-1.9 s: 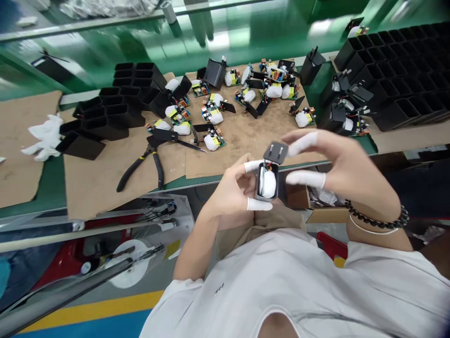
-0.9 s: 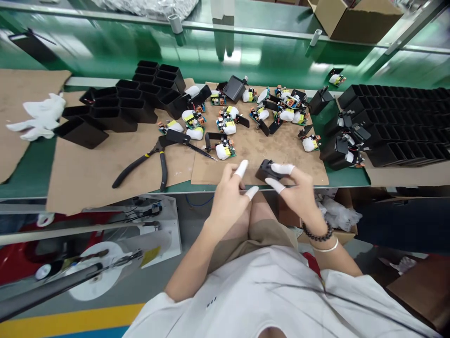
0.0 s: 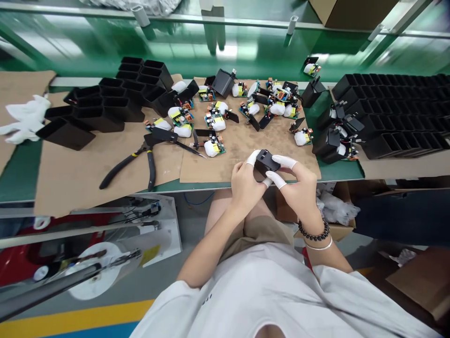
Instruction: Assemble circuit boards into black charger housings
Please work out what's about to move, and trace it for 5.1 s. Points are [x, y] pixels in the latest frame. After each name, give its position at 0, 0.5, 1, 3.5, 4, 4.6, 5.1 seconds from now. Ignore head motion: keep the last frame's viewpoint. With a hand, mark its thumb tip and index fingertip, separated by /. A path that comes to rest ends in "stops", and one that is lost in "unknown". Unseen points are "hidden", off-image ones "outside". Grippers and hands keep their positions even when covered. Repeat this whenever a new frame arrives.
black charger housing with circuit board: [266, 163] [279, 194] [276, 195] [235, 52] stops
black charger housing: [67, 132] [67, 132] [67, 132] [20, 133] [248, 165] [252, 162] [260, 161]
circuit board with plug cap: [311, 69] [311, 69] [311, 69] hidden [277, 159] [288, 149] [283, 158]
left hand: [266, 176]/[259, 150] [283, 209]/[276, 178] [279, 206]/[269, 174] [75, 140]/[34, 123] [252, 171]/[240, 146] [257, 168]/[242, 162] [262, 177]/[258, 145]
right hand: [270, 172]/[271, 159] [283, 196]/[273, 171] [288, 195]/[285, 169] unknown

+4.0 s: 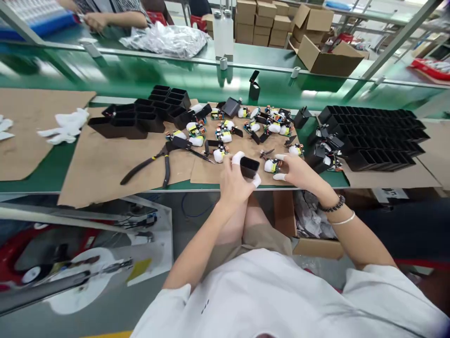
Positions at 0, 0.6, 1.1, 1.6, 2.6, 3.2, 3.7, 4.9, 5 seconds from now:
black charger housing: [249, 168] [253, 166] [260, 163] [261, 168] [255, 173] [252, 174] [258, 176] [254, 171] [259, 159]
circuit board with plug cap: [272, 165] [280, 153] [276, 158] [275, 171] [269, 175] [266, 177] [269, 179] hidden hidden
left hand: [251, 176]/[242, 154] [256, 174]/[243, 169] [260, 180]/[257, 154] [261, 185]/[265, 159] [251, 187]/[263, 161] [249, 187]/[262, 164] [246, 189]/[263, 166] [250, 187]/[251, 167] [244, 185]/[239, 165]
right hand: [273, 175]/[271, 160] [283, 155]/[281, 153] [270, 169]/[276, 154] [270, 191]/[280, 167] [268, 193]/[281, 164] [263, 195]/[277, 165] [263, 196]/[268, 170] [253, 180]/[253, 173] [258, 176]/[260, 167]

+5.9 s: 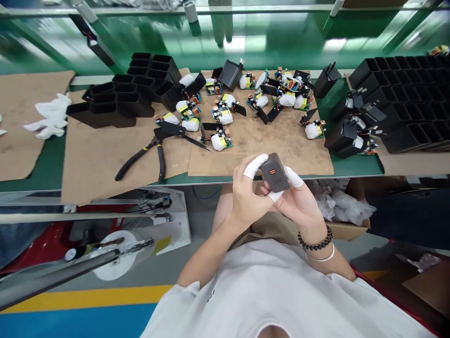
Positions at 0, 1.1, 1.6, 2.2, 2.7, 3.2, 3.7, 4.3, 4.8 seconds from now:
black charger housing: [274, 174] [240, 166] [253, 19] stops
black charger housing: [82, 115] [82, 115] [82, 115] [230, 141] [250, 147] [252, 150] [256, 183] [260, 187] [257, 190]
circuit board with plug cap: [314, 130] [314, 130] [314, 130] [314, 130] [314, 129] [306, 145] [281, 191] [284, 195] [282, 197]
left hand: [277, 182]/[266, 157] [238, 156]/[255, 168] [130, 120]/[121, 106] [223, 157]/[231, 154] [248, 164]/[247, 136] [260, 167]/[250, 136] [260, 192]/[262, 156] [258, 195]/[269, 160] [255, 194]/[270, 163]
right hand: [278, 168]/[267, 169] [269, 178]/[256, 124] [268, 37]/[276, 30] [286, 37]/[292, 32] [326, 132]/[313, 130] unknown

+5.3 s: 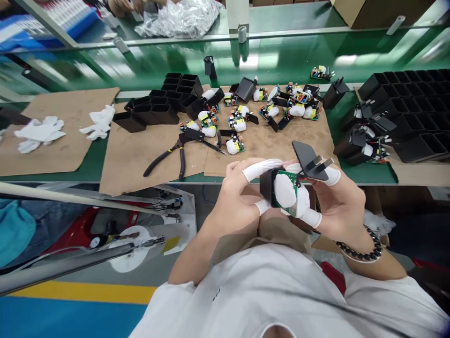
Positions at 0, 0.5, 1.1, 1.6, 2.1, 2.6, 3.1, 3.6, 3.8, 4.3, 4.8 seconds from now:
black charger housing: [269, 186] [272, 188] [272, 190] [269, 187] [269, 175] [267, 183] stops
circuit board with plug cap: [288, 191] [288, 194] [283, 197] [282, 194] [320, 188] [287, 188] [286, 187] [285, 191] [285, 191] [285, 189] [283, 187]
left hand: [272, 194]/[279, 165] [273, 194]/[282, 170] [278, 202]/[276, 174] [270, 199]/[274, 173] [269, 188]/[265, 160] [267, 193]/[279, 167] [269, 189]/[278, 166] [279, 195]/[281, 170] [276, 194]/[279, 168] stops
right hand: [285, 204]/[297, 168] [286, 208]/[297, 174] [283, 209]/[287, 181] [280, 207]/[291, 174] [307, 198]/[311, 161] [280, 206]/[294, 173] [280, 202]/[293, 169] [283, 205]/[298, 171] [281, 204]/[294, 171] [278, 208]/[290, 169] [278, 204]/[287, 171]

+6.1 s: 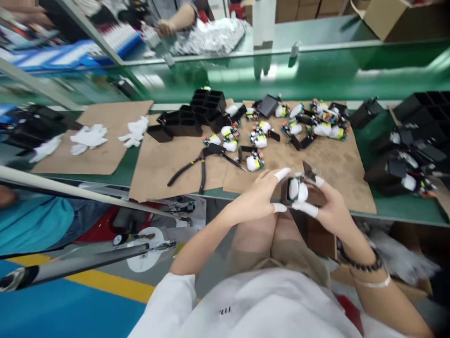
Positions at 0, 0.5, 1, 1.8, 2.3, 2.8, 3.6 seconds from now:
black charger housing: [289, 191] hidden hidden [286, 198] [289, 213] [305, 215] [310, 236]
circuit board with plug cap: [298, 191] hidden hidden [297, 199] [305, 213] [402, 277] [340, 255]
circuit board with plug cap: hidden [199, 82] [230, 107] [292, 157] stops
left hand: [283, 199]/[292, 166] [217, 41]/[208, 54] unknown

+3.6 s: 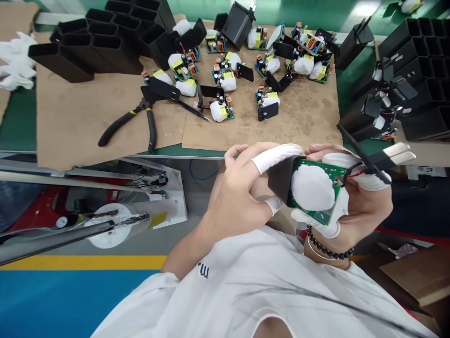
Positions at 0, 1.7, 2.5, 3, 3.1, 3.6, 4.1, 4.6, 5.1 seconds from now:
black charger housing: [282, 179] [270, 173] [277, 136] [284, 128] [303, 119] [293, 137] [294, 137] [294, 140] [297, 140]
left hand: [281, 186]/[301, 158] [275, 186]/[281, 155] [273, 152]/[277, 120] [260, 152]/[263, 126] [249, 152]/[247, 128] [240, 148]/[240, 131] [292, 152]/[289, 126] stops

